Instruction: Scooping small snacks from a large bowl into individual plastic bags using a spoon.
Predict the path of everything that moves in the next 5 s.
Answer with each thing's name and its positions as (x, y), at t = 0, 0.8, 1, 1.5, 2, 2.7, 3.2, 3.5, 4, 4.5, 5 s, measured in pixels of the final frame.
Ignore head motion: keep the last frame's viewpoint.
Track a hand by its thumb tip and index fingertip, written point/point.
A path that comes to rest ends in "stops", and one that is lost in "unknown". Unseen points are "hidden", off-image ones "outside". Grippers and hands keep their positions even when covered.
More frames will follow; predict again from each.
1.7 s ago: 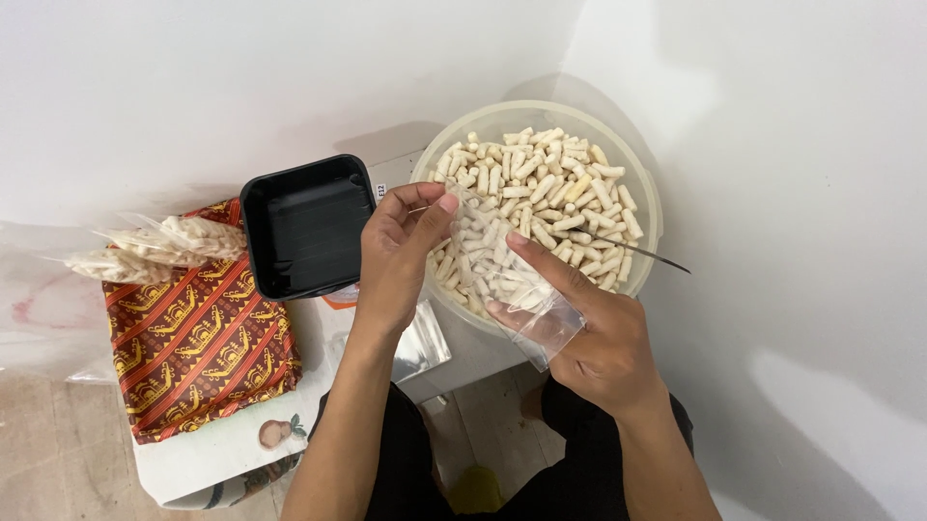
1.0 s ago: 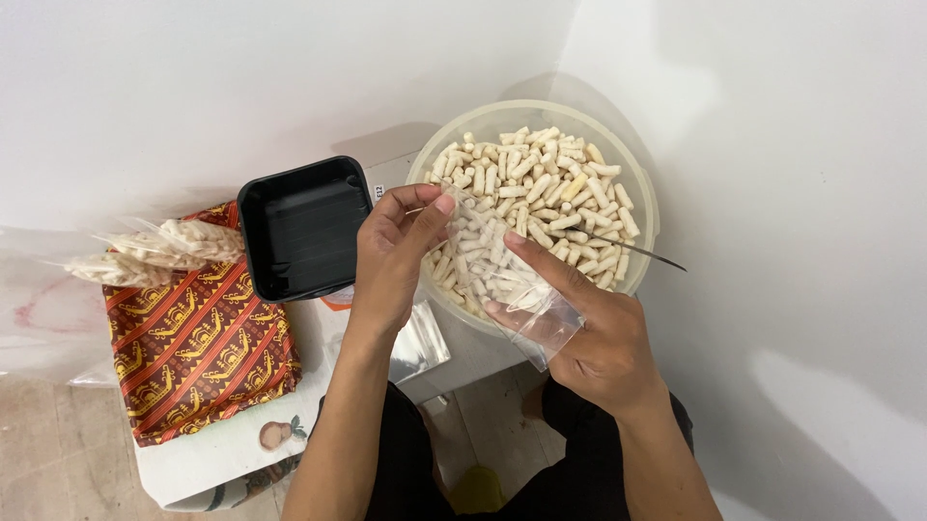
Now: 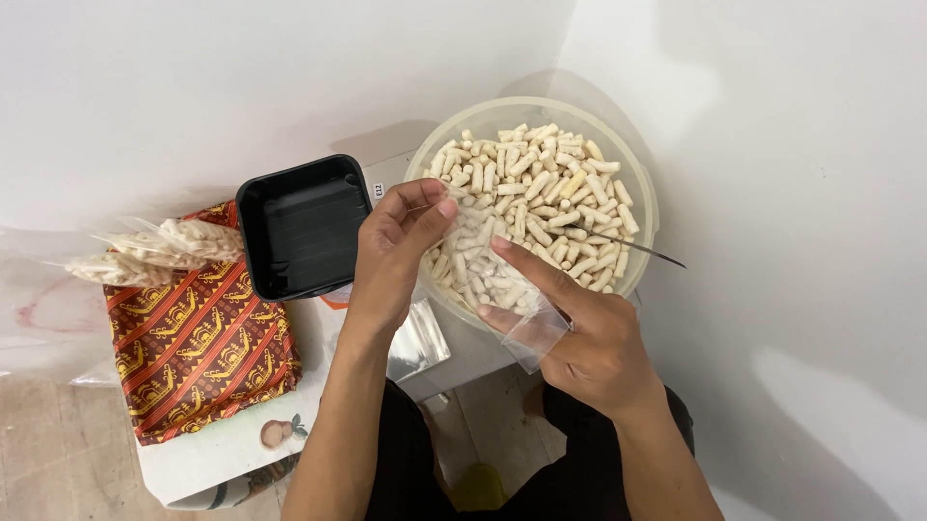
clear plastic bag: (497, 272) (506, 273) (523, 267) (545, 270) (549, 273) (574, 268) (560, 289) (565, 307) (573, 291) (567, 268) (566, 263)
left hand: (446, 211)/(446, 190) (450, 210)/(448, 193) (444, 205)/(448, 199) (456, 228)/(449, 196) (424, 237)/(390, 218) (453, 256)/(458, 255) (459, 269)/(474, 250) (465, 255)/(460, 250) (475, 249)/(457, 227) (461, 236)/(464, 237) (449, 243)/(422, 235)
right hand: (507, 315)/(484, 318) (527, 312)/(492, 321) (541, 305)/(519, 307) (579, 316)/(563, 310) (594, 325)/(584, 299) (631, 293)/(621, 288) (620, 319)/(607, 315) (623, 349)/(617, 351) (619, 328)/(618, 329) (631, 285)/(617, 261) (626, 278)/(616, 232)

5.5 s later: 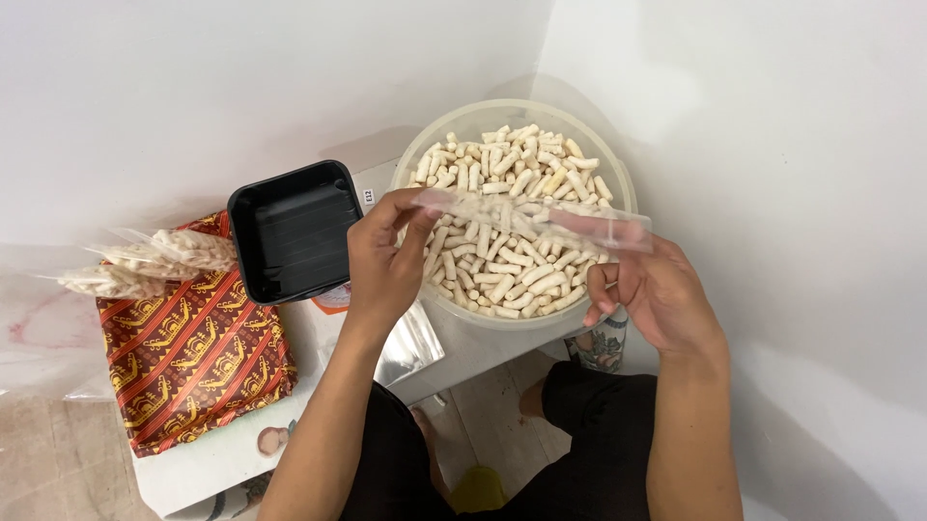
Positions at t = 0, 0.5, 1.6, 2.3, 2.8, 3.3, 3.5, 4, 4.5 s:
clear plastic bag: (530, 220) (535, 219) (523, 241) (517, 244) (538, 236) (528, 244) (526, 242) (522, 242) (533, 222)
left hand: (436, 205)/(442, 202) (432, 209)/(438, 209) (426, 242)/(431, 234) (422, 218)/(427, 204) (528, 265)/(537, 191) (484, 236)/(500, 187) (476, 236)/(493, 182) (482, 256)/(470, 173) (459, 242)/(437, 189)
right hand: (623, 249)/(579, 222) (611, 240)/(612, 231) (606, 281)/(598, 272) (608, 255)/(581, 247) (600, 249)/(574, 216) (598, 260)/(565, 226) (596, 257)/(564, 225) (607, 254)/(574, 222) (628, 248)/(592, 216)

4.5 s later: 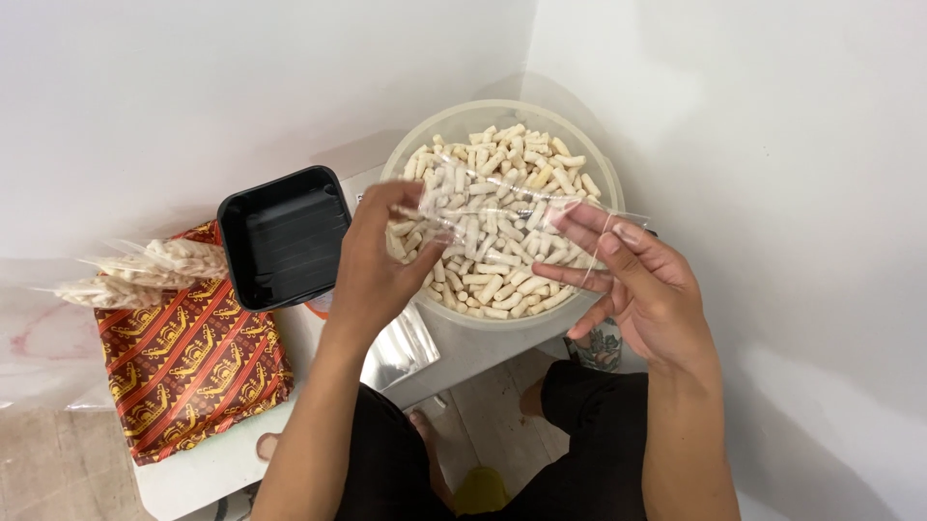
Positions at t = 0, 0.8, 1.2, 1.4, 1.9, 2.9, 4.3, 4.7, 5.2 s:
clear plastic bag: (517, 220) (524, 219) (523, 219) (519, 215) (520, 215) (514, 216) (521, 245) (512, 227) (513, 251)
left hand: (445, 242)/(421, 190) (428, 237)/(426, 232) (429, 242)/(425, 237) (423, 230)/(415, 214) (414, 223)/(407, 212) (411, 214)/(412, 208) (523, 263)/(528, 187) (526, 234)/(500, 167) (538, 256)/(518, 189)
right hand: (612, 243)/(576, 212) (624, 234)/(582, 209) (620, 234)/(581, 210) (614, 234)/(575, 208) (611, 234)/(574, 209) (600, 235)/(565, 210) (564, 267)/(532, 233) (545, 239)/(553, 201) (565, 239)/(564, 165)

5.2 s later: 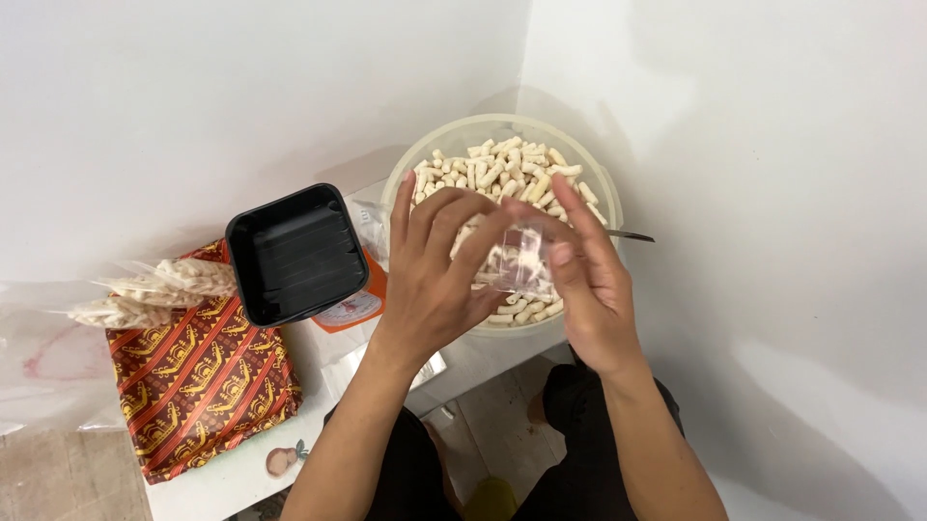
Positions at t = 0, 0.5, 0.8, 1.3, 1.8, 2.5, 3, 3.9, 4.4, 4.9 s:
clear plastic bag: (507, 260) (490, 285) (394, 255) (385, 259) (394, 285) (356, 325) (403, 343) (411, 320) (407, 318) (425, 312)
metal spoon: (620, 233) (620, 233) (620, 233) (581, 238) (560, 217) (592, 228) (553, 254) (512, 268) (518, 262) (563, 240)
left hand: (532, 265)/(511, 201) (517, 264)/(514, 235) (462, 248)/(379, 208) (466, 266)/(319, 247) (496, 330)/(344, 224) (422, 409)/(319, 262) (466, 394)/(397, 265) (457, 334)/(401, 263) (458, 329)/(399, 262) (476, 328)/(407, 254)
right hand: (557, 248)/(554, 177) (519, 260)/(515, 214) (658, 223)/(729, 166) (613, 237)/(604, 221) (611, 182)/(601, 172) (660, 188)/(646, 178) (596, 209)/(591, 187) (581, 201)/(568, 193) (577, 203)/(562, 201) (648, 166)/(630, 155)

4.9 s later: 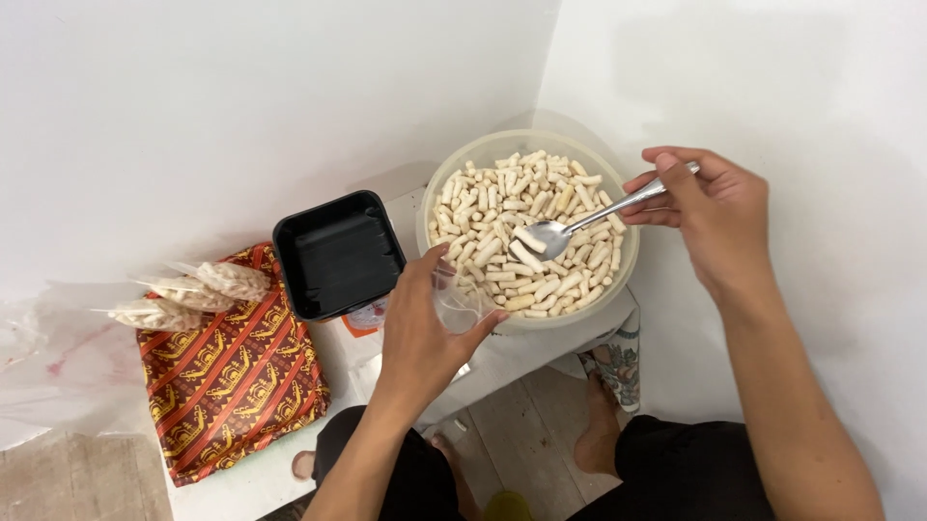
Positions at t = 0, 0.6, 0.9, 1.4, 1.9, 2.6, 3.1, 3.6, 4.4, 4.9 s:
clear plastic bag: (458, 300) (475, 296) (472, 294) (452, 289) (450, 289) (463, 290) (459, 290) (462, 291) (461, 292) (439, 285)
metal spoon: (597, 216) (542, 236) (505, 285) (595, 268) (581, 245) (614, 195) (578, 221) (600, 217) (600, 225) (602, 213)
left hand: (505, 316)/(441, 246) (536, 329)/(453, 235) (528, 321)/(452, 236) (515, 319)/(429, 219) (515, 316)/(424, 223) (527, 319)/(443, 224) (521, 316)/(438, 224) (523, 320)/(442, 226) (523, 321)/(447, 232) (502, 304)/(417, 224)
right hand: (663, 163)/(647, 155) (596, 191)/(586, 160) (548, 293)/(537, 267) (657, 242)/(644, 238) (650, 210)/(635, 215) (697, 168)/(684, 166) (636, 182)/(629, 183) (663, 179)/(652, 180) (677, 196)/(652, 186) (682, 190)/(655, 180)

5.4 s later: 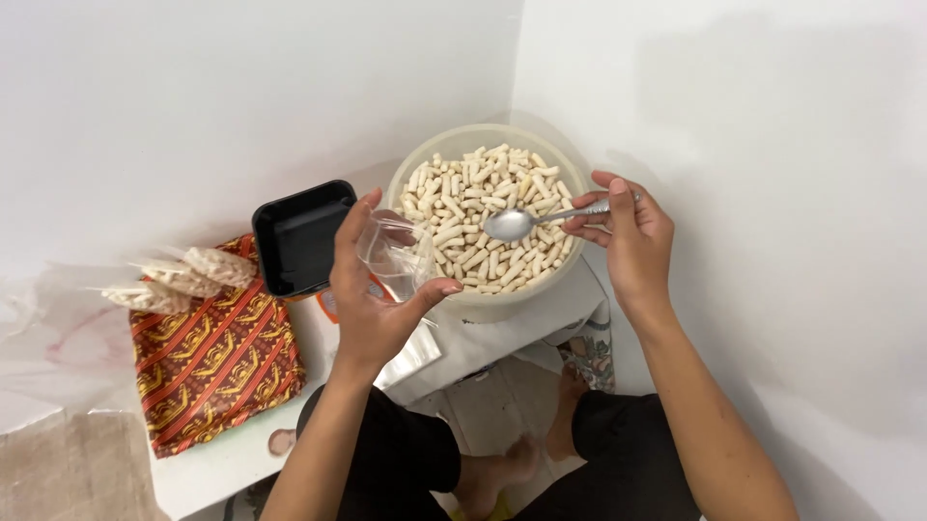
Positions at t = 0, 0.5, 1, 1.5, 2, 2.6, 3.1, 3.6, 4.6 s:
clear plastic bag: (397, 256) (386, 240) (407, 256) (421, 286) (415, 277) stops
metal spoon: (553, 217) (583, 202) (557, 233) (566, 222) (561, 221) (558, 224) (527, 244) (537, 241) (507, 246)
left hand: (465, 283)/(369, 190) (413, 290)/(360, 166) (445, 335)/(425, 190) (475, 342)/(400, 227) (463, 290)/(399, 227) (468, 297)/(390, 225) (469, 303)/(397, 220) stops
right hand: (622, 185)/(596, 178) (633, 182)/(609, 171) (594, 204)/(570, 205) (623, 198)/(603, 193) (622, 195)/(600, 193) (622, 195)/(599, 194) (568, 213)/(548, 215) (580, 209)/(558, 212) (545, 217)/(527, 220)

